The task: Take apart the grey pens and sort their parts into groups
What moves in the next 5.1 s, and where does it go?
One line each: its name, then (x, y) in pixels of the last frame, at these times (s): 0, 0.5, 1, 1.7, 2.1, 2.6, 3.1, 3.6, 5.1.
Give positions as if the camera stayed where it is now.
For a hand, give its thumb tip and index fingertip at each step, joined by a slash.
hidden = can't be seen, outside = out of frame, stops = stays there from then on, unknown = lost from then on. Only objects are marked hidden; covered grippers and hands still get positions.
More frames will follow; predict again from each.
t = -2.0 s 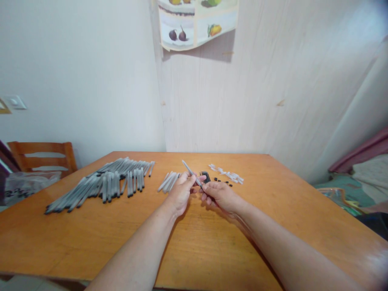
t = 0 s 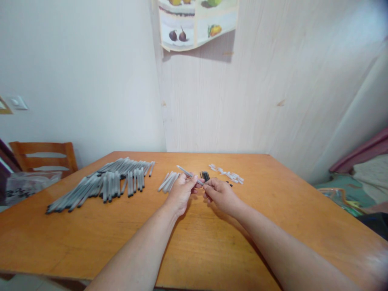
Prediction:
grey pen barrel: (189, 175) (189, 175) (188, 176) (188, 178) (185, 177) (186, 178) (185, 177) (186, 177) (157, 164)
small black pen end plug: (204, 185) (203, 185) (203, 185) (205, 186) (218, 178) (232, 186) (231, 185) hidden hidden
left hand: (198, 176)/(196, 178) (199, 176)/(197, 179) (198, 176)/(196, 180) (196, 175)/(194, 180) (193, 175)/(192, 179) (192, 175)/(191, 179) (193, 175)/(191, 179) (195, 175)/(193, 180) (165, 164)/(166, 169)
right hand: (204, 187)/(205, 192) (203, 187)/(203, 191) (203, 188)/(204, 192) (207, 191)/(207, 191) (220, 180)/(220, 183) (235, 189)/(235, 190) (236, 188)/(236, 188) (213, 184)/(215, 190) (221, 184)/(222, 188)

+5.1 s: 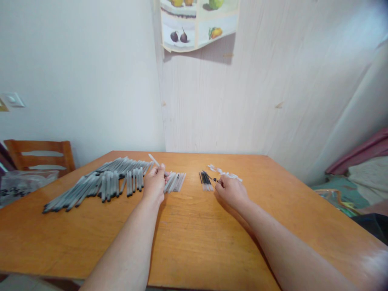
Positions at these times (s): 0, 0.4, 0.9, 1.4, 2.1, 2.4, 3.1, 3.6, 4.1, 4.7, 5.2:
grey pen barrel: (157, 164) (157, 164) (160, 165) (164, 165) (170, 168) (160, 171) (164, 180) stops
left hand: (165, 164)/(166, 169) (165, 166)/(166, 171) (166, 167)/(167, 172) (169, 170)/(164, 170) (168, 173)/(170, 175) (159, 177)/(159, 178) (161, 184)/(162, 189) (160, 182)/(163, 188) (160, 182)/(162, 188) (156, 179)/(158, 181) (151, 177)/(151, 176)
right hand: (220, 185)/(221, 188) (219, 186)/(220, 188) (217, 187)/(217, 191) (218, 188)/(217, 192) (216, 188)/(215, 191) (217, 187)/(217, 192) (217, 184)/(219, 191) (218, 182)/(219, 188) (224, 178)/(224, 183) (221, 180)/(222, 186) (207, 194)/(212, 200)

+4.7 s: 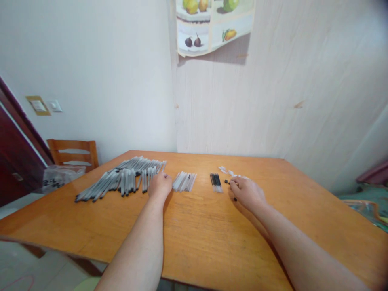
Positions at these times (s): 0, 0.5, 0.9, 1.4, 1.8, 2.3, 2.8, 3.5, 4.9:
grey pen barrel: hidden hidden hidden hidden hidden hidden (191, 163) (224, 186) (221, 186)
translucent pen cap: hidden hidden hidden hidden hidden hidden (197, 151) (235, 177) (261, 167)
left hand: (168, 177)/(170, 180) (164, 176)/(164, 175) (159, 178)/(158, 178) (157, 180)/(153, 180) (156, 180)/(153, 181) (157, 179)/(153, 180) (188, 170)/(187, 174) (220, 193)/(219, 193) (220, 185)/(222, 195)
right hand: (232, 182)/(233, 188) (218, 195)/(223, 201) (218, 194)/(222, 200) (218, 194)/(222, 200) (219, 195)/(223, 201) (219, 194)/(223, 200) (221, 187)/(223, 194) (235, 170)/(238, 179) (260, 161)/(260, 168)

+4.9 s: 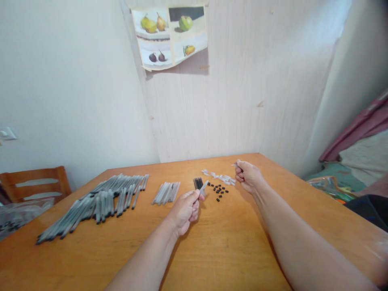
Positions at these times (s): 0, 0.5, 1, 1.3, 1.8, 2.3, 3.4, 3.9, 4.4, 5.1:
grey pen barrel: (201, 191) (181, 183) (177, 182) (178, 183) (177, 185) (180, 182) stops
translucent pen cap: (235, 165) (233, 174) (228, 177) (228, 177) (230, 179) hidden hidden hidden hidden hidden
small black pen end plug: hidden hidden hidden hidden (177, 200) (190, 194) (196, 195) (195, 193) stops
left hand: (200, 190)/(203, 199) (183, 182)/(186, 187) (178, 184)/(181, 185) (179, 185)/(183, 185) (179, 186)/(181, 184) (185, 185)/(183, 182) (191, 184)/(187, 185) stops
right hand: (233, 160)/(234, 167) (232, 173)/(234, 176) (229, 178)/(229, 179) (229, 179)/(229, 180) (232, 175)/(231, 178) (197, 192)/(199, 199) (197, 197)/(200, 201) (196, 193)/(197, 202) (197, 194)/(199, 198) (196, 190)/(198, 200)

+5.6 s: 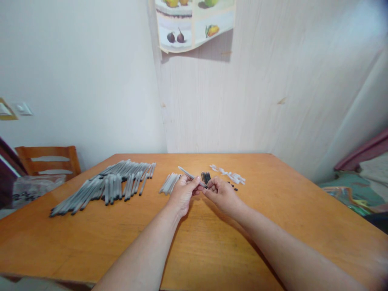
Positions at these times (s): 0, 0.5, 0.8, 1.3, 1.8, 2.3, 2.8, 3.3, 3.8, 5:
grey pen barrel: (191, 176) (191, 178) (191, 177) (190, 177) (186, 176) (185, 176) (186, 177) (186, 177) (192, 178) (162, 168)
small black pen end plug: (205, 188) (205, 187) (205, 186) (206, 186) (212, 185) (230, 188) (229, 188) (230, 189) hidden hidden
black ink refill: hidden hidden hidden hidden hidden hidden hidden hidden (206, 186) (212, 175)
left hand: (201, 178)/(197, 180) (200, 178)/(196, 180) (200, 177)/(196, 180) (200, 178)/(199, 180) (195, 177)/(194, 179) (194, 177)/(193, 179) (195, 178)/(193, 180) (195, 178)/(193, 180) (200, 179)/(199, 182) (171, 167)/(171, 173)
right hand: (204, 190)/(209, 191) (204, 190)/(208, 192) (206, 186)/(206, 193) (207, 189)/(207, 190) (214, 187)/(213, 188) (234, 190)/(232, 189) (233, 191)/(231, 190) (234, 187)/(234, 189) (210, 189)/(210, 193) (221, 184)/(222, 188)

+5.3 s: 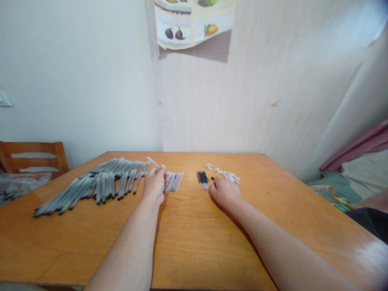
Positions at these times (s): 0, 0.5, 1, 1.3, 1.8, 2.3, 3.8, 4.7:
grey pen barrel: (158, 166) (159, 165) (182, 173) (185, 179) (184, 179) (182, 178) (180, 182) (180, 182)
left hand: (167, 165)/(166, 172) (169, 167)/(167, 173) (183, 181)/(178, 183) (187, 186)/(181, 187) (186, 186)/(180, 187) (184, 183)/(178, 185) (140, 177)/(137, 174) (137, 187)/(133, 189)
right hand: (214, 185)/(215, 187) (211, 185)/(214, 190) (214, 179)/(218, 186) stops

